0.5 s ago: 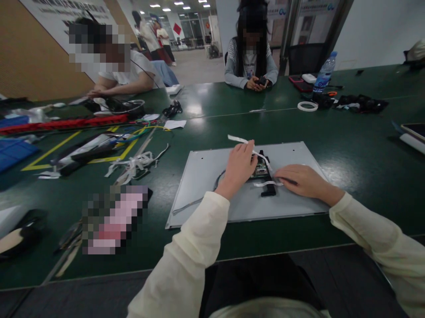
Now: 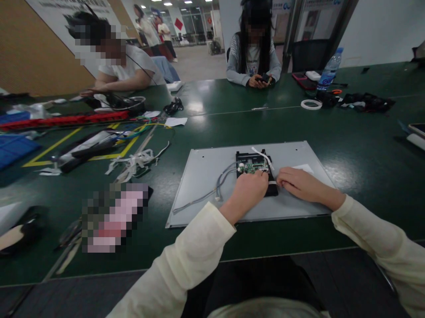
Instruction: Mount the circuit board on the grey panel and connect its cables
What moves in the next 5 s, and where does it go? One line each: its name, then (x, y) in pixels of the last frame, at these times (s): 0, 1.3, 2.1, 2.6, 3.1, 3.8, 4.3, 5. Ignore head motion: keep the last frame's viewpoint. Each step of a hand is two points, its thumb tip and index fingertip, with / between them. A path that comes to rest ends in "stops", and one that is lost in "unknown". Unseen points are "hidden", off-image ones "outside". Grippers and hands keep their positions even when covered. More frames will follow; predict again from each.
white tape strip: hidden (252, 176) (217, 179) (215, 176) (216, 180) (216, 180) (220, 180) (220, 180)
left hand: (266, 182)/(263, 181) (263, 213)/(273, 209) (214, 197)/(221, 186) (217, 199)/(223, 190) (214, 195)/(220, 187) (212, 187)/(218, 173) (220, 185)/(221, 174) (228, 190)/(223, 174)
right hand: (283, 184)/(282, 188) (260, 189)/(256, 191) (223, 183)/(219, 178) (222, 183)/(217, 179) (226, 186)/(220, 185) (226, 189)/(216, 187) (225, 192)/(218, 190) (258, 237)/(236, 211)

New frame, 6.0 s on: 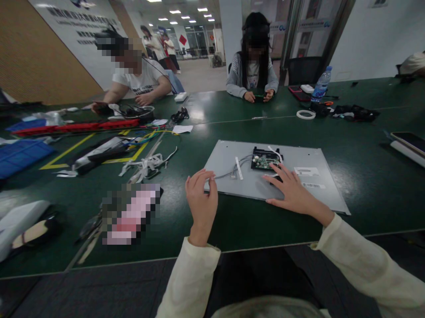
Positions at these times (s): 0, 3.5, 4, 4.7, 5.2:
grey metal panel: (274, 174) (335, 159) stops
circuit board in black bracket with cables: (267, 160) hidden hidden (331, 132) (280, 133)
left hand: (212, 179)/(216, 177) (248, 171)/(249, 172) (248, 170)/(250, 173) (249, 170)/(251, 173) (231, 153)/(233, 152)

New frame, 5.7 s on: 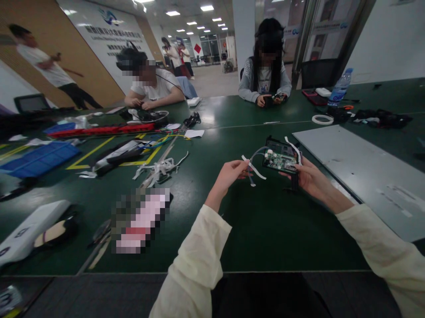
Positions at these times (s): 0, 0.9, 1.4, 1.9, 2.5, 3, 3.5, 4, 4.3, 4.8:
grey metal panel: (365, 171) (365, 171) (365, 171) (365, 171) (365, 171) (365, 171) (365, 171) (374, 173) (373, 173) (370, 174)
circuit board in black bracket with cables: (281, 158) (271, 174) (267, 174) (267, 174) (267, 174) (267, 174) (272, 180) stops
white tape strip: (254, 168) (237, 176) (236, 179) (234, 175) stops
white tape strip: hidden hidden (342, 157) (301, 164) (237, 174) (239, 174) (254, 182) stops
left hand: (248, 161)/(252, 166) (236, 173)/(236, 179) (234, 170)/(234, 175) (239, 165)/(241, 164) (257, 180)/(265, 175) (261, 180)/(265, 173) (265, 186)/(269, 176) stops
right hand: (294, 166)/(291, 153) (289, 172)/(291, 159) (345, 158)/(339, 155) unknown

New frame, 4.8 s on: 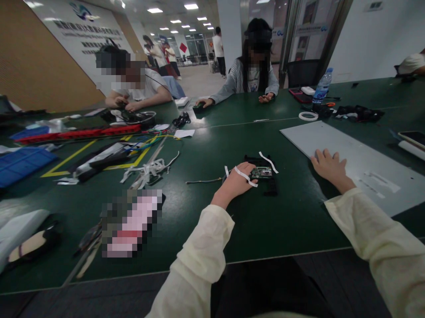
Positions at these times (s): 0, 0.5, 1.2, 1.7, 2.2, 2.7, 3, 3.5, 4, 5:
grey metal panel: (349, 163) (346, 162) (318, 168) (292, 172) (286, 175) (286, 176) (286, 176) (286, 176) (286, 176) (275, 175)
circuit board in black bracket with cables: (262, 172) (261, 171) (255, 155) (255, 155) (255, 157) (251, 157) (249, 155) (245, 152) (239, 147) (258, 157)
white tape strip: (226, 171) (226, 171) (226, 171) (226, 171) hidden hidden hidden (224, 187) (228, 189) (322, 151)
white tape strip: (245, 177) (245, 175) (234, 165) (231, 164) (231, 165) (228, 166) (225, 165) (219, 163) (212, 160) (233, 170)
left hand: (256, 181)/(258, 169) (258, 180)/(257, 167) (253, 170)/(248, 156) (251, 168)/(246, 153) (252, 169)/(246, 154) (249, 169)/(244, 154) (247, 168)/(241, 152) (242, 163)/(235, 147) (239, 160)/(230, 143) (253, 173)/(249, 157)
right hand: (313, 159)/(317, 154) (310, 160)/(315, 154) (287, 175)/(286, 163) (272, 196)/(265, 180) (270, 202)/(260, 186) (234, 191)/(229, 189) (232, 193)/(228, 187) (224, 196)/(223, 191) (229, 201)/(226, 210) (314, 168)/(317, 154)

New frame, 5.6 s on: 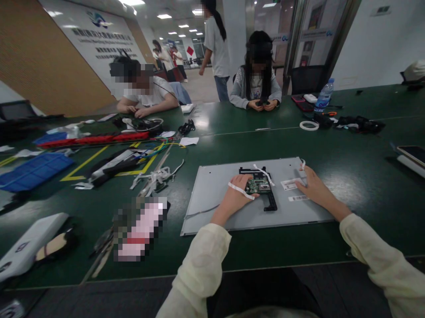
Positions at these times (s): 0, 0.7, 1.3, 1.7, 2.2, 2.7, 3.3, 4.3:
white tape strip: (303, 164) (306, 157) (281, 159) (283, 159) (278, 161) (276, 163) stops
white tape strip: (241, 191) (245, 177) (250, 177) stops
left hand: (256, 196)/(254, 180) (263, 177)/(261, 166) (261, 177)/(261, 166) (260, 178)/(259, 168) (259, 177)/(259, 168) (262, 180)/(266, 176) (262, 180)/(266, 176) (262, 181)/(261, 170)
right hand: (297, 182)/(300, 166) (294, 174)/(297, 162) (269, 181)/(275, 165) (270, 178)/(277, 164) (272, 176)/(275, 161) (274, 177)/(272, 160) (269, 178)/(272, 160) (271, 180)/(271, 161)

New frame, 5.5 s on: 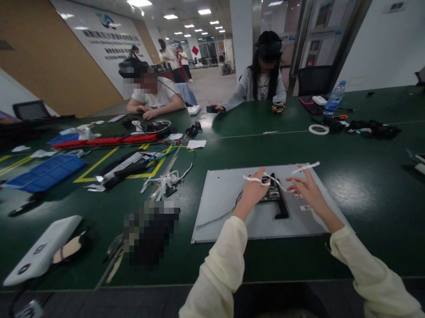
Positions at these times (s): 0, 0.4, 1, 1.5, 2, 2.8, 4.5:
white tape strip: (306, 167) (293, 190) (287, 208) (288, 211) (246, 207) (234, 199) (254, 244)
white tape strip: (256, 180) (256, 201) (253, 219) (264, 215) (224, 201) (226, 218) (313, 263)
left hand: (270, 180)/(268, 169) (280, 193)/(281, 199) (276, 213)/(275, 221) (278, 209)/(279, 216) (238, 200)/(236, 203) (236, 209)/(239, 200) (300, 273)/(298, 253)
right hand: (293, 181)/(297, 167) (284, 210)/(281, 188) (295, 200)/(291, 191) (295, 204)/(291, 199) (254, 211)/(246, 210) (245, 211)/(237, 214) (347, 288)/(331, 263)

